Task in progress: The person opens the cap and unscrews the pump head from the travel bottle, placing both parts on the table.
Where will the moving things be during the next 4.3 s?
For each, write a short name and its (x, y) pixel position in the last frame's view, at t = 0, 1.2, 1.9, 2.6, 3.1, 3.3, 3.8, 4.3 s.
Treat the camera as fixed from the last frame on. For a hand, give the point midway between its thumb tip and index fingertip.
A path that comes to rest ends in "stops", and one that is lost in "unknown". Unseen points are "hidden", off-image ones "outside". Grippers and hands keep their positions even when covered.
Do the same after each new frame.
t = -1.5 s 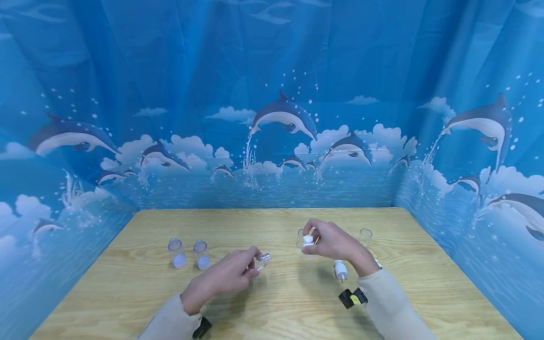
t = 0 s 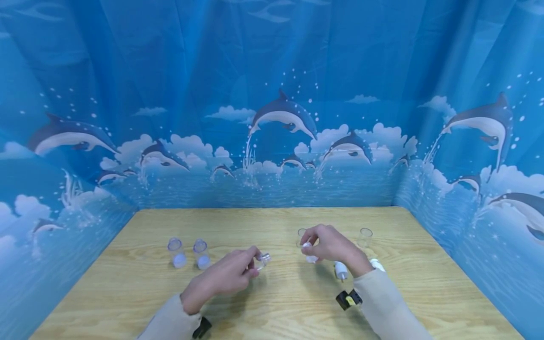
white pump head: (309, 252) (306, 262) (307, 263) (306, 266) stops
right hand: (301, 251) (297, 261) (298, 263) (297, 265) stops

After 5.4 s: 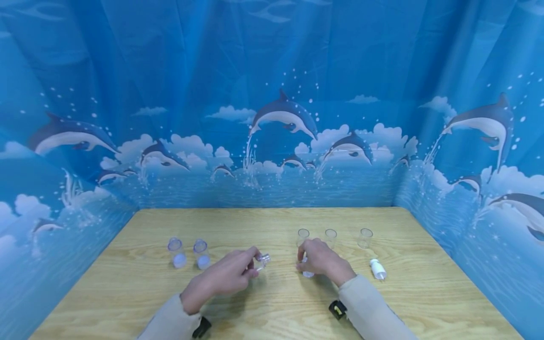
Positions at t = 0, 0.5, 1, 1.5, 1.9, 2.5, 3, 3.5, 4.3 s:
clear travel bottle: (259, 263) (259, 263) (259, 263) (259, 263) (259, 263) (259, 263) (259, 263) (259, 263) (251, 253)
right hand: (297, 267) (298, 266) (298, 267) (298, 267) (298, 267) (298, 267) (299, 267) (300, 266) (301, 257)

